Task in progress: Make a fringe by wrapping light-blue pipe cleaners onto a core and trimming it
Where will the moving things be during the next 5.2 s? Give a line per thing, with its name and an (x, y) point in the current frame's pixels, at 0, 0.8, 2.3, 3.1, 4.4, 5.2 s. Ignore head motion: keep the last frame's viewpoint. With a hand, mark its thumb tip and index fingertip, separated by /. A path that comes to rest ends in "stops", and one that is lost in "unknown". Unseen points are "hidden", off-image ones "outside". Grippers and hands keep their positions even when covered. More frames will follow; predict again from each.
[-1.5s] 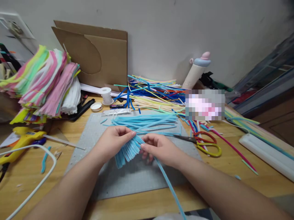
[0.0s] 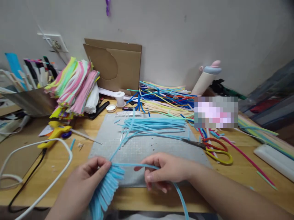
light-blue pipe cleaner fringe: (107, 188) (75, 215) (79, 205) (81, 204) (84, 202) (81, 203)
left hand: (113, 163)/(109, 170) (80, 189)/(77, 190) (81, 209)/(80, 188) (82, 208)/(81, 187) (81, 206)/(83, 190) (80, 206)/(83, 190)
right hand: (146, 181)/(136, 175) (105, 199)/(91, 196) (109, 187)/(101, 185) (108, 187)/(98, 193) (108, 192)/(104, 194) (97, 188)/(100, 190)

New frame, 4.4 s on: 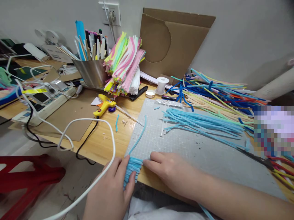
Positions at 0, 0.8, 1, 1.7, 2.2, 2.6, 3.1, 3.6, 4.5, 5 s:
light-blue pipe cleaner fringe: (132, 169) (131, 169) (129, 169) (184, 138) (213, 143) (211, 149) (206, 147) (204, 148) (205, 146) (210, 146)
left hand: (131, 171)/(130, 158) (130, 171)/(131, 159) (130, 170)/(130, 157) (197, 120)/(186, 126) (230, 128)/(218, 131) (225, 133)/(214, 137) (222, 132)/(211, 136) (223, 136)/(211, 141) (222, 131)/(211, 135) (225, 131)/(219, 138)
right hand: (154, 169)/(148, 169) (144, 162)/(147, 165) (144, 159)/(144, 163) outside (237, 137)/(226, 134) (234, 146)/(220, 137) (228, 143)/(226, 154) (225, 143)/(228, 158) (224, 141)/(218, 149) (229, 136)/(220, 147)

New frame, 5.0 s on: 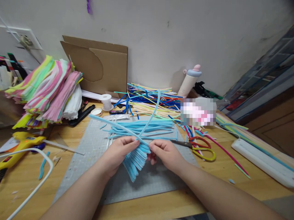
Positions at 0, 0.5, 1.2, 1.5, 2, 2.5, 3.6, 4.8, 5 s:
light-blue pipe cleaner fringe: (136, 159) (137, 157) (137, 153) (137, 156) (135, 158) (138, 154) (140, 153) (139, 151) (138, 156)
left hand: (143, 141)/(143, 148) (143, 143)/(140, 140) (142, 142)/(139, 139) (143, 143)/(139, 139) (140, 138)/(138, 140) (140, 137)/(137, 140) (142, 139)/(139, 141) (140, 140)/(138, 141) (143, 143)/(141, 144)
right hand: (148, 144)/(148, 154) (150, 141)/(149, 150) (149, 149)/(151, 145) (152, 150)/(147, 144) (153, 152)/(146, 151) (156, 142)/(158, 142) (153, 139)/(155, 141) (156, 135)/(154, 144) (151, 139)/(152, 147)

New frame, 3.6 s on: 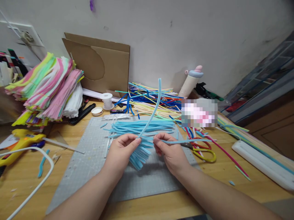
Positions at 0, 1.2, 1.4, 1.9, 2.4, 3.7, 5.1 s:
light-blue pipe cleaner fringe: (141, 153) (140, 151) (139, 156) (137, 158) (136, 156) (134, 160) (141, 152)
left hand: (143, 139)/(140, 140) (141, 140)/(139, 141) (145, 143)/(142, 143) (145, 144)/(141, 144) (144, 142)/(141, 142) (144, 146)/(139, 142) (142, 141)/(142, 137)
right hand: (154, 139)/(156, 141) (157, 135)/(155, 144) (153, 139)/(153, 147) (146, 154)/(151, 161) (149, 149)/(151, 161) (147, 152)/(150, 163) (142, 153)/(140, 154)

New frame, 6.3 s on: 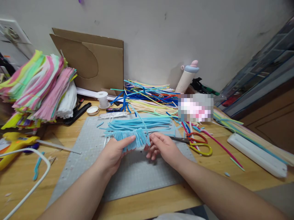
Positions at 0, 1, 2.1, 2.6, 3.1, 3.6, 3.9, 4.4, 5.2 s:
light-blue pipe cleaner fringe: (132, 139) (133, 140) (135, 140) (135, 155) (136, 158) (131, 153) (130, 153) (130, 153) (136, 156)
left hand: (137, 135)/(138, 132) (139, 137)/(139, 133) (118, 126)/(110, 120) (141, 143)/(139, 146) (142, 146)/(141, 148) (137, 139)/(135, 145) (137, 137)/(135, 139) (137, 138)/(136, 139) (141, 144)/(136, 143)
right hand: (149, 136)/(148, 143) (147, 143)/(147, 143) (143, 145)/(142, 148) (139, 151)/(138, 156) (140, 151)/(140, 156) (142, 149)/(143, 157) (141, 150)/(144, 158) (142, 151)/(145, 161) (143, 145)/(144, 145)

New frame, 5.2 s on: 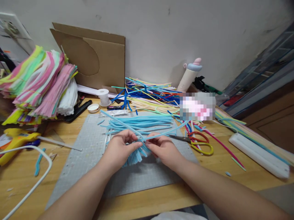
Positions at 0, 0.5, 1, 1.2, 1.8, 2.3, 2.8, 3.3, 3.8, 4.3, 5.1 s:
light-blue pipe cleaner fringe: (136, 154) (137, 154) (136, 155) (138, 160) (135, 163) (136, 160) (133, 154) (137, 155) (136, 155) (139, 155) (135, 162)
left hand: (142, 142)/(137, 140) (143, 142)/(141, 141) (141, 142)/(140, 144) (142, 149)/(145, 149) (144, 146)/(142, 146) (145, 145)/(143, 146) (143, 138)/(137, 138) (145, 140)/(140, 140) (143, 140)/(140, 143) (144, 141)/(142, 141) (145, 140)/(142, 144)
right hand: (144, 143)/(145, 143) (144, 145)/(144, 142) (149, 147)/(154, 156) (143, 151)/(138, 144) (147, 154)/(141, 154) (146, 150)/(143, 148) (148, 145)/(147, 148) (142, 145)/(137, 149) (142, 143)/(142, 155) (142, 142)/(140, 148) (143, 144)/(145, 155)

